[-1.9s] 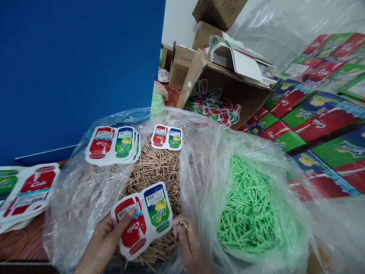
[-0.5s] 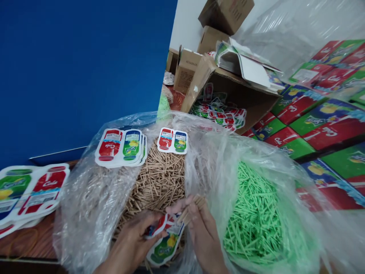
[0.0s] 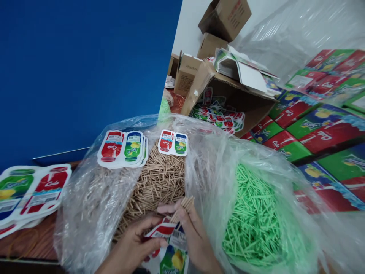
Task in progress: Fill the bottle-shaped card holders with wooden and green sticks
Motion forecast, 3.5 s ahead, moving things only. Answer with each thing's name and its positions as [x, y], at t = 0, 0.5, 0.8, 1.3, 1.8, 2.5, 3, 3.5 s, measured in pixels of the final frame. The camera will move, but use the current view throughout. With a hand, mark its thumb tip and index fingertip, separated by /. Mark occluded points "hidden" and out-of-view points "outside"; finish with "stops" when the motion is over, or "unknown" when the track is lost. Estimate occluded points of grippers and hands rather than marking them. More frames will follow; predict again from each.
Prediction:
Cola and Sprite bottle-shaped card holder: [167, 250] [165, 245] [166, 247] [167, 225] [151, 207] [150, 222] [159, 224] [171, 233]
bunch of wooden sticks: [182, 209] [178, 207] [181, 216] [178, 225] hidden hidden hidden hidden
left hand: [167, 239]/[168, 231] [167, 242]/[171, 233] [162, 234]/[165, 224] [157, 226]/[167, 217] [139, 206]/[150, 200] [132, 225]/[147, 215] [135, 239]/[151, 221] [156, 243]/[171, 227]
right hand: [180, 205]/[166, 209] [174, 199]/[164, 207] [174, 219]/[166, 220] [176, 236]/[180, 203] [182, 234]/[172, 225] [162, 243]/[151, 239] [189, 219]/[184, 218] [185, 229]/[189, 221]

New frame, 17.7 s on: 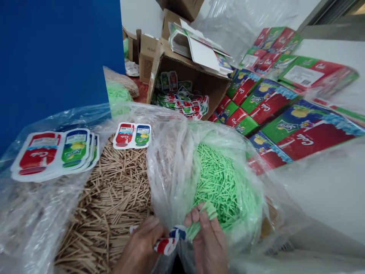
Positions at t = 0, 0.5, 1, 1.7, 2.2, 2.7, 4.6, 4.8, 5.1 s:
Cola and Sprite bottle-shaped card holder: [170, 241] [168, 238] [166, 235] [143, 234] [122, 233] [36, 163] [49, 154] stops
Cola and Sprite bottle-shaped card holder: [132, 135] [132, 135] [132, 135] [132, 135] [132, 135] [132, 135] [127, 134] [113, 132] [104, 196]
bunch of green sticks: [201, 220] [191, 218] [191, 224] hidden hidden hidden hidden hidden hidden
right hand: [205, 213]/[197, 210] [194, 209]/[190, 211] [192, 219]/[182, 220] [169, 240]/[160, 228] [131, 235]/[131, 221] [58, 164]/[62, 161] unknown

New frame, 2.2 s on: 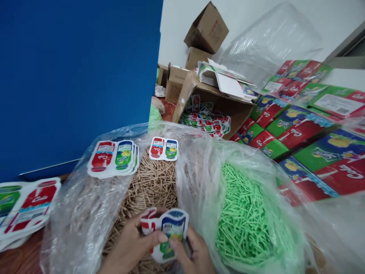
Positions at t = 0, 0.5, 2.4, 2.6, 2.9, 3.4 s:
Cola and Sprite bottle-shaped card holder: [164, 233] [110, 163] [114, 157] stops
Cola and Sprite bottle-shaped card holder: [164, 149] [164, 149] [162, 147] [156, 144] [156, 196] [137, 234]
right hand: [172, 236]/[168, 224] [122, 165]/[123, 163] unknown

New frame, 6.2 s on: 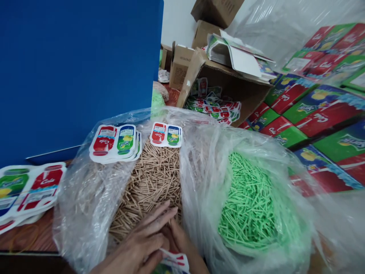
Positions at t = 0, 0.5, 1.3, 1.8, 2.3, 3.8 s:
Cola and Sprite bottle-shaped card holder: [170, 263] [139, 225] [157, 212] [159, 214] [160, 216] [164, 215]
bunch of wooden sticks: [175, 219] [183, 221] [185, 220] [195, 215] [189, 203] [182, 192]
left hand: [158, 248]/[166, 257] [139, 211]/[130, 212] [155, 203]/[154, 205] [157, 214]/[154, 217] [164, 218]/[162, 213] [165, 217]/[166, 212]

